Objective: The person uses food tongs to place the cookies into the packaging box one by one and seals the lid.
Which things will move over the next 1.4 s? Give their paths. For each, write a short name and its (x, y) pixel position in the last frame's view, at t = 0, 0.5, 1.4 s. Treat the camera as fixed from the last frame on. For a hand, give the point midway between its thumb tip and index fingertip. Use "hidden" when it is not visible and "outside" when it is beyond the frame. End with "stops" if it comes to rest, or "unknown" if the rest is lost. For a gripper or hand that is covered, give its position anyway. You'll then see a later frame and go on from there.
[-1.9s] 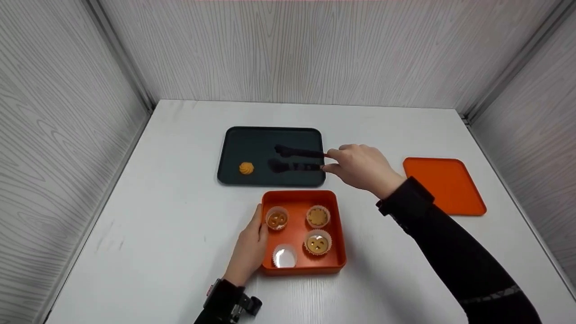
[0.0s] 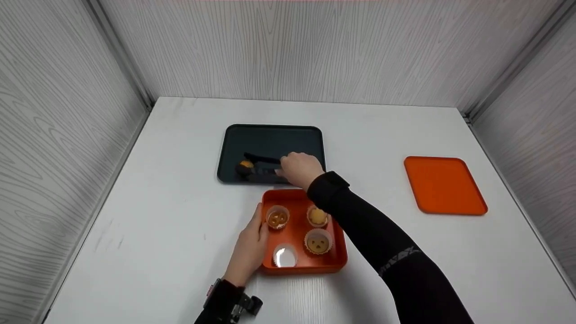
black-tipped metal tongs: (275, 167) (275, 166) (307, 163)
golden swirl cookie: (246, 166) (248, 166) (271, 159)
right hand: (278, 169) (280, 168) (312, 165)

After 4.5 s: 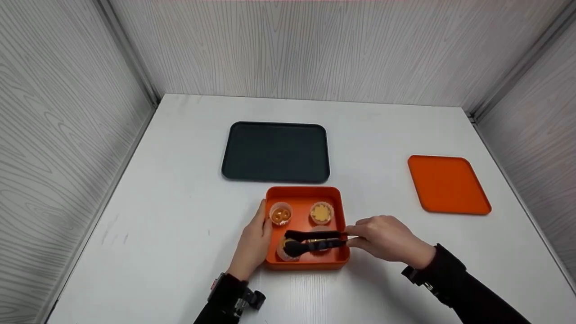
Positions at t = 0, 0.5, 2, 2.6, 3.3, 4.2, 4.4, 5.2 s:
black-tipped metal tongs: (335, 238) (334, 236) (342, 229) (373, 203) (385, 195) (373, 183) (370, 180) (367, 181)
right hand: (341, 238) (340, 235) (349, 228) (379, 209) (390, 202) (376, 185) (372, 183) (373, 172)

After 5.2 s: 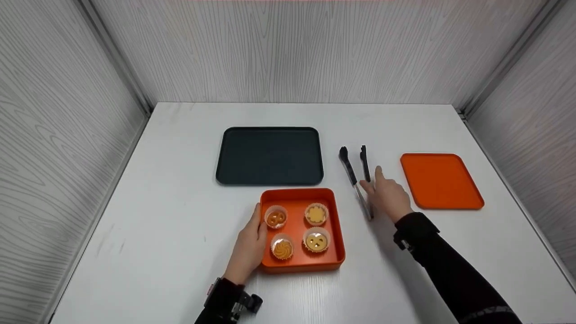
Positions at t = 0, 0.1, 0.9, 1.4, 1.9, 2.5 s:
orange square box lid: (442, 181) (442, 181) (442, 181) (441, 181) (443, 178) (443, 167)
right hand: (366, 171) (375, 168) (433, 195) (438, 204) (438, 199) (446, 168)

